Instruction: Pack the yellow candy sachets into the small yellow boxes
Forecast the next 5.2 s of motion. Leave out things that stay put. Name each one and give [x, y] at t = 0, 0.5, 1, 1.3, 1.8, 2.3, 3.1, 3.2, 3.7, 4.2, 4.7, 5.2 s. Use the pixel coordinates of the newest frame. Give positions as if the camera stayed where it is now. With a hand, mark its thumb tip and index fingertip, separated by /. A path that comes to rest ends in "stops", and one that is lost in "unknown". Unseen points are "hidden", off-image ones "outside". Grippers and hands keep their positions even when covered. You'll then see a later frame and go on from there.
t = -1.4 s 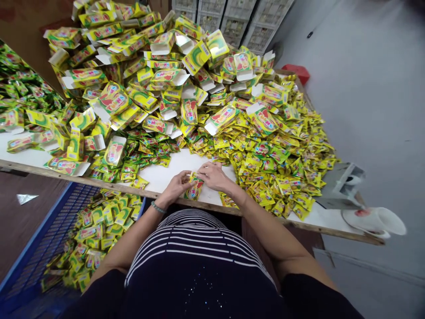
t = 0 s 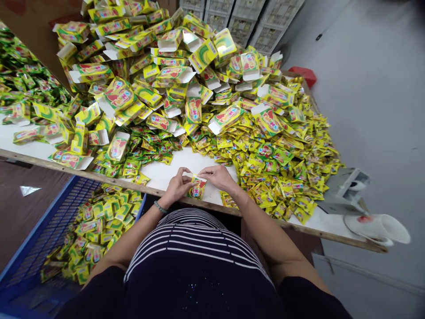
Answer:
small yellow box: [197, 187] [196, 186] [197, 186] [196, 187] [196, 186] [198, 188] [143, 181] [104, 192] hidden hidden hidden hidden
yellow candy sachets: [229, 200] [229, 200] [229, 200] [229, 200] [229, 200] [229, 200] [229, 200] [226, 195] [204, 179] [208, 173] [206, 178] [218, 173]
green candy sachet: hidden hidden hidden hidden hidden hidden hidden hidden hidden [170, 147] [192, 177] hidden
left hand: [197, 184]/[189, 175] [197, 184]/[191, 175] [196, 183]/[194, 173] [197, 183]/[196, 174] [197, 183]/[195, 174] [197, 185]/[193, 173] [146, 181]/[142, 172] [111, 189]/[104, 182] [168, 180]/[165, 179] [170, 154]/[168, 153] [198, 180]/[192, 174] [208, 175]/[201, 175]
right hand: [199, 175]/[197, 177] [200, 174]/[195, 176] [200, 174]/[195, 178] [201, 177]/[195, 178] [202, 179]/[197, 177] [201, 181]/[201, 177] [231, 196]/[233, 184] [231, 198]/[230, 186] [205, 181]/[202, 175] [209, 175]/[208, 172] [201, 178]/[203, 175] [207, 174]/[208, 166]

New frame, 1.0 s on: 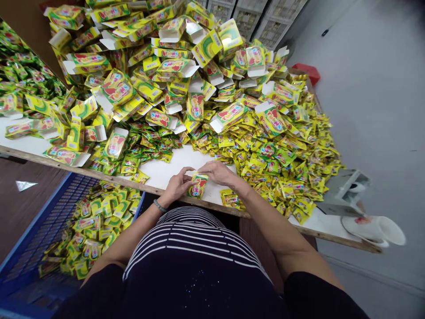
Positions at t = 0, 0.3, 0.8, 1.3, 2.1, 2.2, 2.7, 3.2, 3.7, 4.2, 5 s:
small yellow box: [197, 185] [197, 186] [197, 185] [199, 187] [142, 179] [102, 190] hidden hidden hidden hidden hidden
yellow candy sachets: [230, 198] [230, 198] [230, 198] [230, 198] [230, 198] [227, 195] [206, 179] [210, 174] [209, 179] [222, 175] [249, 181]
green candy sachet: hidden hidden hidden hidden hidden hidden hidden [171, 144] [193, 176] hidden hidden
left hand: [197, 182]/[195, 171] [197, 182]/[196, 173] [197, 182]/[195, 173] [198, 184]/[194, 172] [145, 180]/[141, 169] [109, 187]/[102, 179] [167, 178]/[164, 177] [171, 151]/[169, 150] [199, 179]/[193, 173] [209, 175]/[202, 174] [187, 166]/[205, 159]
right hand: [201, 173]/[196, 177] [202, 176]/[196, 177] [203, 178]/[198, 176] [202, 180]/[202, 176] [232, 196]/[234, 184] [231, 197]/[231, 185] [206, 180]/[203, 174] [210, 174]/[209, 171] [202, 177]/[204, 174] [209, 174]/[210, 165] [226, 178]/[224, 176]

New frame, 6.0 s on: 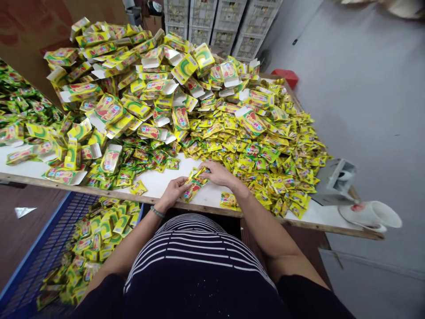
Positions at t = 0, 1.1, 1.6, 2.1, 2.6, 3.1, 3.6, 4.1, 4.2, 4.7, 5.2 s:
small yellow box: [193, 187] [184, 191] [184, 191] [186, 190] [184, 193] hidden hidden hidden hidden hidden hidden
yellow candy sachets: hidden [194, 173] [194, 173] [194, 173] [194, 173] [195, 175] [201, 180] [192, 184] [192, 184] [181, 191] [195, 190]
green candy sachet: [173, 164] [173, 164] [173, 164] [173, 164] [173, 164] [173, 164] [181, 175] [183, 184] [183, 187] hidden hidden
left hand: [194, 186]/[193, 183] [184, 187]/[182, 181] [184, 186]/[181, 181] [185, 187]/[179, 177] [185, 185]/[186, 181] [149, 183]/[150, 181] [182, 174]/[179, 169] [187, 183]/[185, 178] [185, 182]/[184, 180] [177, 179]/[176, 180] [80, 170]/[72, 178]
right hand: [199, 176]/[196, 172] [187, 185]/[186, 180] [186, 181]/[185, 178] [184, 179]/[186, 181] [186, 186]/[181, 182] [196, 173]/[200, 171] [199, 179]/[201, 179] [190, 182]/[194, 179] [190, 183]/[194, 178] [181, 189]/[185, 184] [194, 190]/[199, 186]

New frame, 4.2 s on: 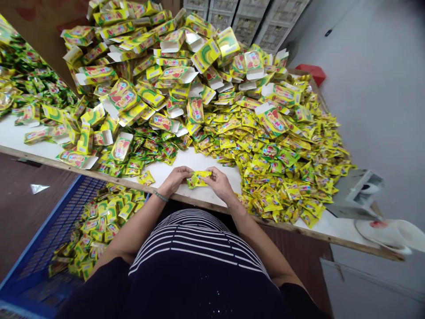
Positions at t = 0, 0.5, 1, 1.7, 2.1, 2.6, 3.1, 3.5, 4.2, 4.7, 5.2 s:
small yellow box: [77, 159] [77, 159] [77, 162] [192, 169] [199, 179] [200, 183] [199, 180] [189, 186] [189, 186] [190, 186] [188, 189]
yellow candy sachets: [200, 179] [188, 185] [202, 186] [209, 177] [214, 174] [208, 172] hidden hidden hidden hidden hidden
left hand: [193, 177]/[192, 174] [185, 173]/[183, 174] [90, 155]/[81, 162] [197, 172]/[187, 164] [204, 177]/[201, 177] [207, 186]/[205, 181] [205, 184]/[202, 179] [192, 183]/[189, 175] [191, 181]/[187, 174] [191, 183]/[186, 171] [188, 183]/[189, 177]
right hand: [198, 177]/[202, 174] [188, 184]/[192, 178] [201, 185]/[206, 181] [209, 175]/[211, 172] [213, 171]/[213, 168] [208, 170]/[202, 165] [204, 170]/[200, 157] [188, 175]/[186, 165] [195, 175]/[194, 170] [193, 174]/[193, 175] [190, 181]/[186, 180]

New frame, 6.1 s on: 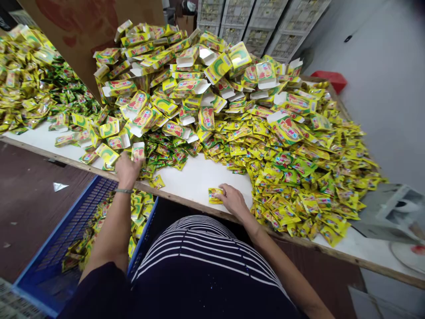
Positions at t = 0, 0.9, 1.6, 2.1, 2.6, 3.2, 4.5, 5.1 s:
small yellow box: [138, 152] [179, 181] [199, 184] stops
yellow candy sachets: hidden [208, 170] [216, 174] [212, 176] [215, 175] [217, 172] [211, 175] hidden
left hand: [141, 159]/[128, 154] [181, 176]/[178, 173] [200, 179]/[199, 176] [205, 180]/[204, 177] [204, 178]/[202, 177] [204, 180]/[202, 177] [207, 182]/[204, 175] [201, 176]/[197, 168]
right hand: [218, 195]/[218, 188] [212, 167]/[213, 161] [222, 176]/[222, 166] [212, 175]/[212, 168] [213, 175]/[216, 175] [217, 169]/[216, 172] [212, 173]/[209, 175] [208, 179]/[211, 174]

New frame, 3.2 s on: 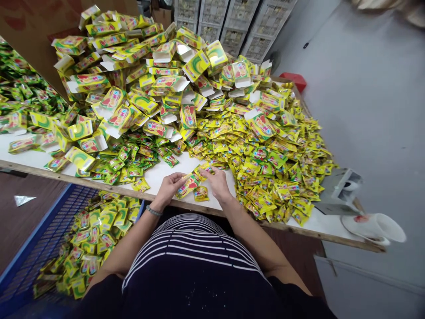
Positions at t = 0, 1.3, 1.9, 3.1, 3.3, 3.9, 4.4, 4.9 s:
small yellow box: [188, 185] [189, 184] [188, 182] [190, 190] [190, 191] [125, 196] hidden hidden
green candy sachet: [171, 159] [171, 159] [171, 159] [171, 159] [171, 159] [171, 159] [173, 160] [178, 169]
left hand: [189, 179]/[188, 176] [192, 181]/[190, 174] [186, 175]/[182, 167] [190, 186]/[186, 176] [190, 186]/[187, 176] [133, 186]/[129, 182] [174, 161]/[171, 160] [184, 172]/[179, 170]
right hand: [201, 167]/[201, 170] [196, 172]/[194, 173] [193, 178]/[196, 173] [192, 179]/[191, 180] [193, 181]/[189, 182] [205, 184]/[204, 179] [201, 191]/[204, 191] [204, 188]/[205, 182]

